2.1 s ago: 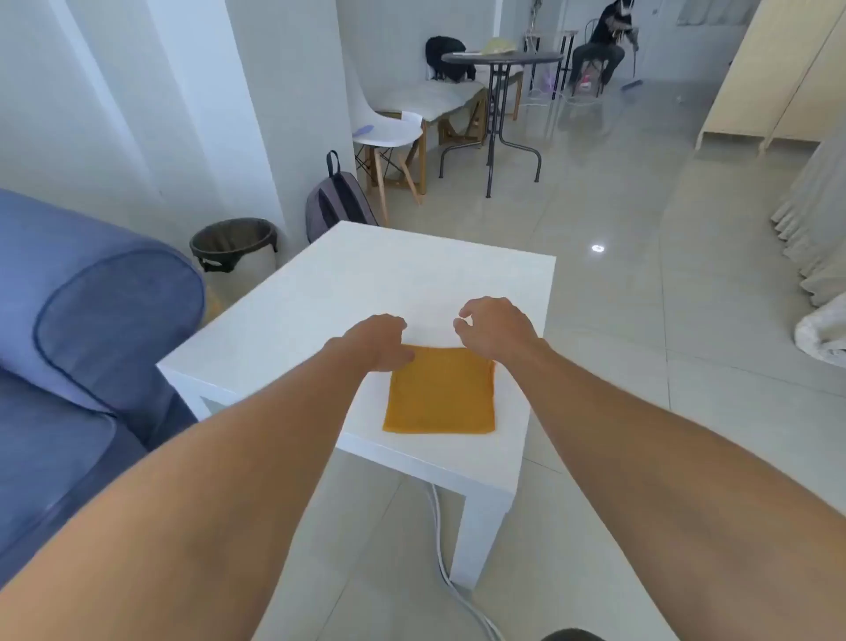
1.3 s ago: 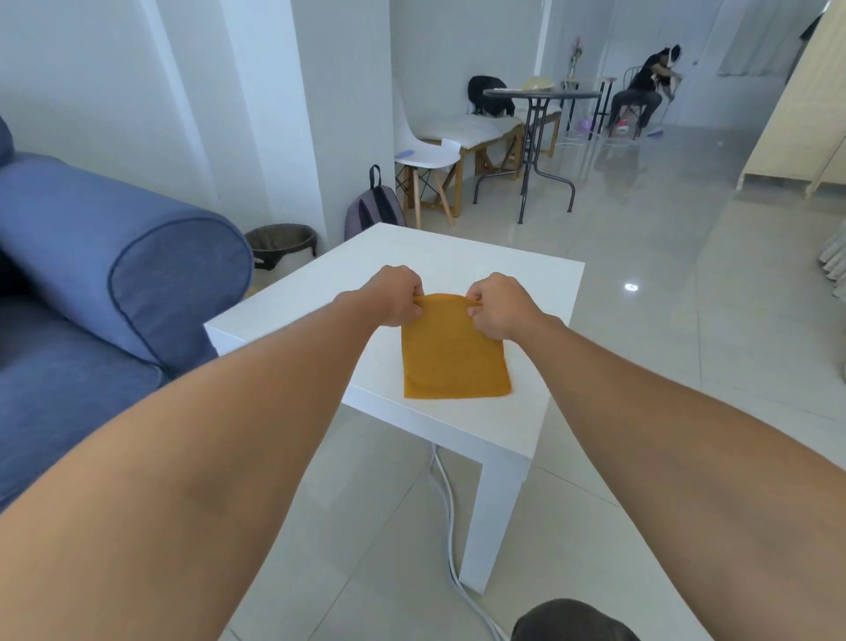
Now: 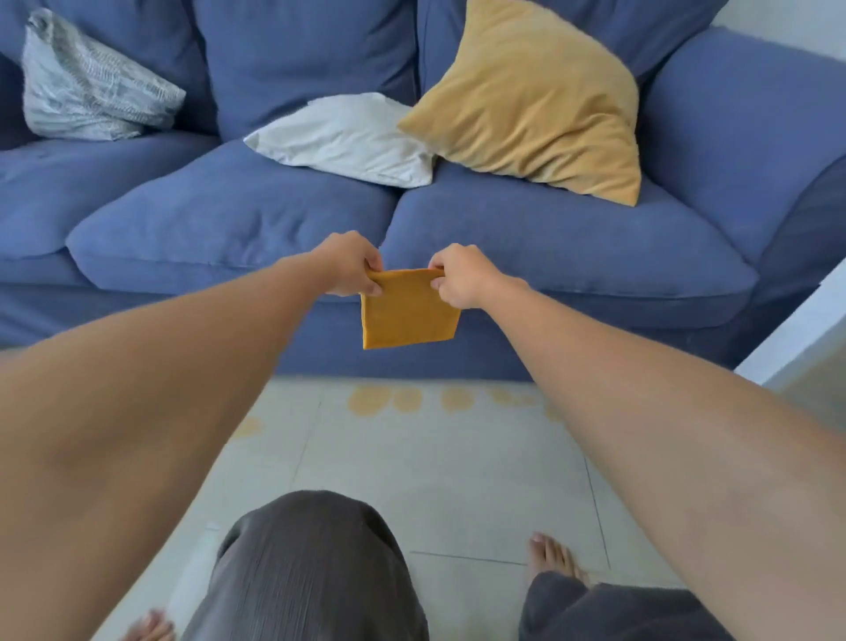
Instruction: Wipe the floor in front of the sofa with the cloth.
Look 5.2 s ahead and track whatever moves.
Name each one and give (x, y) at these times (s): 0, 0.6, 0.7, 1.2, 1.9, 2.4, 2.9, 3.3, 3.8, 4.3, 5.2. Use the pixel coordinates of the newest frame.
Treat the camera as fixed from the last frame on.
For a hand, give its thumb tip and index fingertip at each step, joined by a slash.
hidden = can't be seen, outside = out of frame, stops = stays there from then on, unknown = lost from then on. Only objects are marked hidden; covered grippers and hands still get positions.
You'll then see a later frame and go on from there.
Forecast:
folded yellow cloth: (408, 309) (367, 428) (364, 440) (360, 424) (346, 411) (383, 400) (341, 471) (350, 409) (461, 456) (335, 438) (379, 452)
left hand: (378, 293)/(375, 284) (342, 422)/(343, 414) (337, 432)/(340, 425) (358, 412)/(341, 393) (368, 415)/(361, 390) (404, 404)/(398, 381) (363, 479)/(359, 450) (375, 412)/(363, 391) (477, 477)/(479, 446) (363, 437)/(348, 416) (405, 460)/(395, 433)
right hand: (435, 282)/(429, 279) (383, 409)/(381, 412) (379, 416)/(376, 418) (417, 427)/(422, 417) (442, 449)/(445, 428) (444, 447)/(448, 426) (481, 462)/(490, 443) (482, 462)/(491, 443) (515, 470)/(522, 453) (518, 488)/(526, 469) (572, 501)/(580, 482)

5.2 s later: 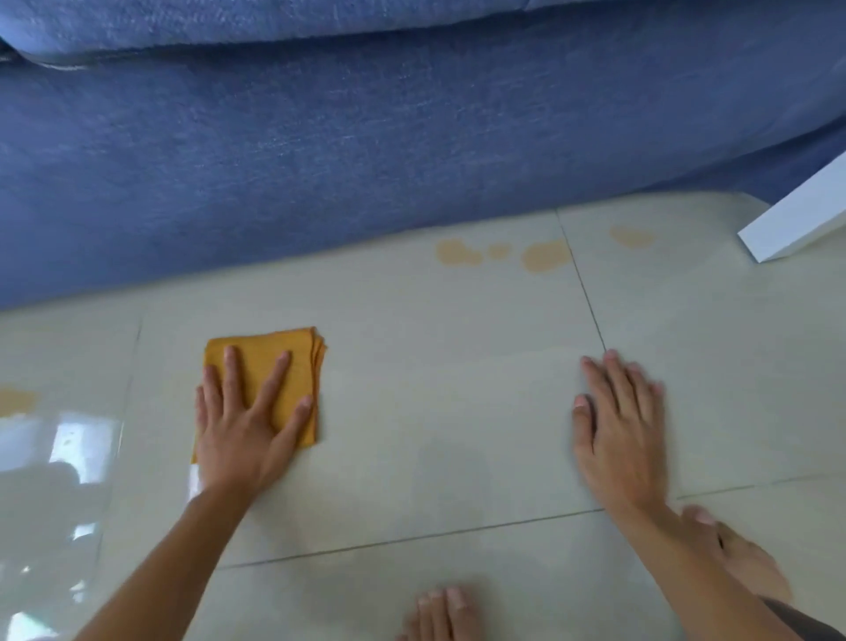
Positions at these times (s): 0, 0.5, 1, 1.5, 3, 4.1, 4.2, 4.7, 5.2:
folded yellow cloth: (259, 394) (480, 282) (337, 332) (573, 312) (475, 246) (444, 430) (357, 449) (194, 359) (313, 465)
left hand: (302, 402)/(279, 357) (523, 302)/(507, 259) (377, 346)/(357, 305) (616, 345)/(603, 295) (518, 251)/(487, 217) (487, 462)/(477, 399) (401, 472)/(385, 412) (244, 349)/(209, 319) (356, 491)/(344, 430)
right hand: (588, 401)/(595, 366) (597, 396)/(598, 362) (662, 402)/(671, 369) (684, 396)/(687, 365) (753, 393)/(768, 364) (566, 401)/(574, 368) (522, 413)/(531, 376) (473, 421)/(489, 381) (505, 417)/(517, 376)

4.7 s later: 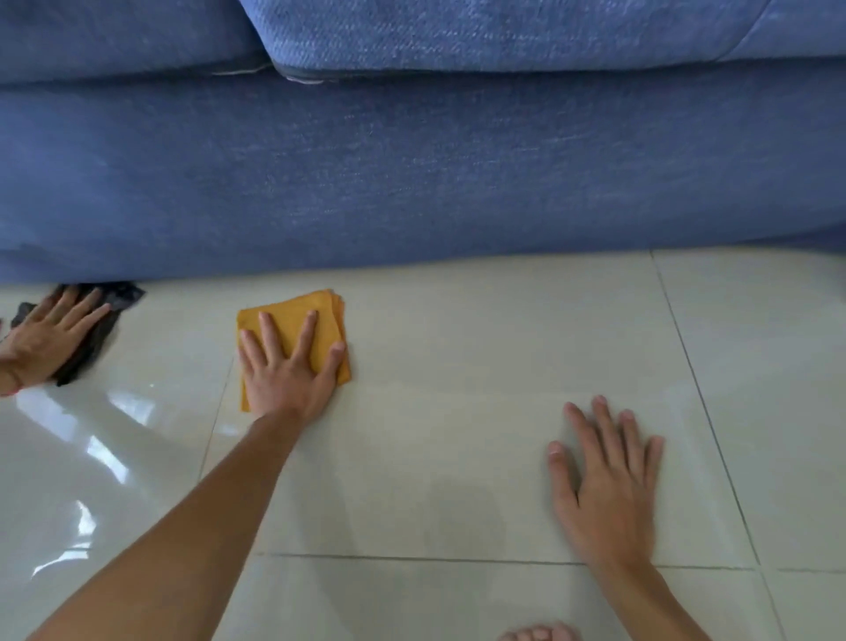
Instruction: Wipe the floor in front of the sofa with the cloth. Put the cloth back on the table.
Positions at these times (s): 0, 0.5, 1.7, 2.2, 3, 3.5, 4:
folded yellow cloth: (293, 349) (397, 468) (673, 298) (708, 463) (419, 489) (421, 495) outside
left hand: (339, 346)/(309, 314) (436, 501)/(428, 438) (731, 318)/(705, 274) (752, 519)/(762, 451) (388, 442)/(395, 386) (418, 440)/(422, 435) outside
right hand: (560, 449)/(575, 412) (595, 450)/(606, 411) (825, 458)/(845, 432) outside (473, 461)/(472, 424) (470, 451)/(464, 413) outside

